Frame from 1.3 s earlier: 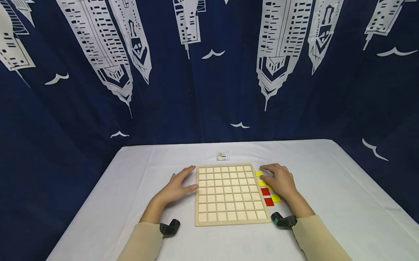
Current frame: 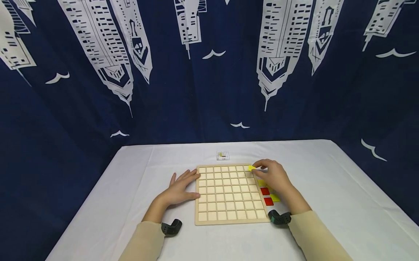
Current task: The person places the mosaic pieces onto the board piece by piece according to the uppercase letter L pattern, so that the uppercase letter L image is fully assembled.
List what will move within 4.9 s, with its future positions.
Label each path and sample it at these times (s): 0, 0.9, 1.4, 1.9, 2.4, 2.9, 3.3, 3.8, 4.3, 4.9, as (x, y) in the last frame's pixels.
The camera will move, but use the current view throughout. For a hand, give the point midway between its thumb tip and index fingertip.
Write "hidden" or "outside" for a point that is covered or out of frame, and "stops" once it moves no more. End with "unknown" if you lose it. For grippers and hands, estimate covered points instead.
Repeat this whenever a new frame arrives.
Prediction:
yellow square tile: (251, 168) (226, 171) (219, 173) stops
right hand: (257, 169) (232, 171) (225, 173) (223, 175) (223, 176) (227, 175) (241, 170) (258, 167) (263, 177) (264, 180)

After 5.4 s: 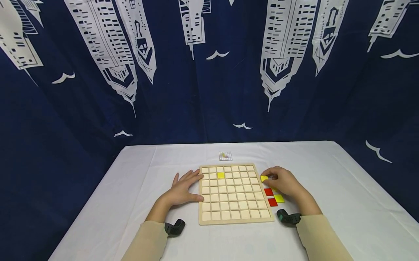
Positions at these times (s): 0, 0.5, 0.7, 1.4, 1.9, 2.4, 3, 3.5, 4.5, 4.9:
yellow square tile: (264, 178) (261, 175) (259, 175) (245, 176) (233, 181) (224, 183) stops
right hand: (267, 179) (264, 176) (262, 175) (248, 177) (237, 183) (228, 184) (227, 182) (227, 183) (236, 178) (251, 170)

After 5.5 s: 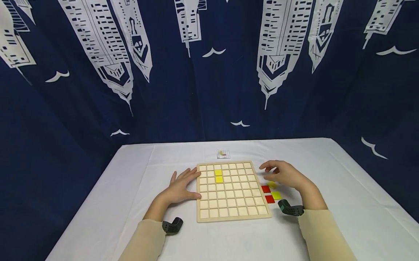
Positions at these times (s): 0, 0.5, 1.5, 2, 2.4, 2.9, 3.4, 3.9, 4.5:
yellow square tile: (272, 185) (271, 184) (269, 179) (256, 171) (243, 170) (231, 176) (223, 183) (220, 185) (220, 186)
right hand: (266, 173) (274, 182) (273, 181) (261, 172) (248, 171) (235, 177) (228, 184) (226, 187) (225, 187)

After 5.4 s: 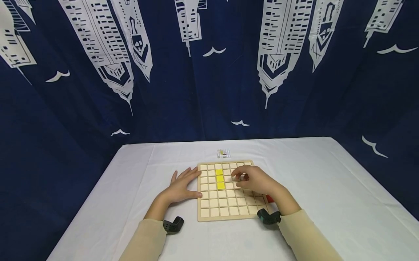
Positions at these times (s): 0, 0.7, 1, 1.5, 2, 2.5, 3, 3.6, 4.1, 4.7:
yellow square tile: (277, 195) (277, 195) (277, 195) (277, 194) (273, 186) (273, 185) (269, 182) (251, 178) (236, 185) (225, 192)
right hand: (239, 181) (268, 179) (276, 185) (281, 192) (278, 187) (278, 187) (275, 183) (257, 180) (242, 186) (231, 193)

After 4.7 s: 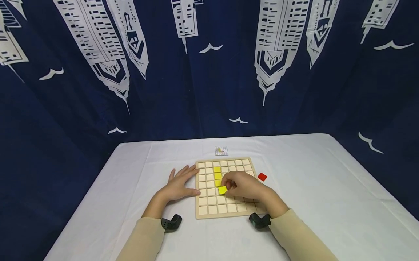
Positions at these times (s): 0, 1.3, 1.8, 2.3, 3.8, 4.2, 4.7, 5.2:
red square tile: (262, 177) (262, 177) (262, 177) (262, 177) (256, 176) (247, 178) (238, 185) (231, 190)
right hand: (229, 191) (234, 183) (261, 170) (271, 173) (262, 176) (254, 179) (244, 185) (237, 191)

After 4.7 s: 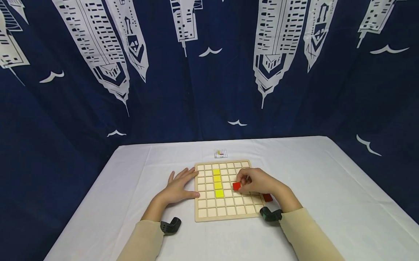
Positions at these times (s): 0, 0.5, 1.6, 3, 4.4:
red square tile: (237, 186) (230, 192) stops
right hand: (243, 188) (237, 193) (236, 191) (269, 195) unknown

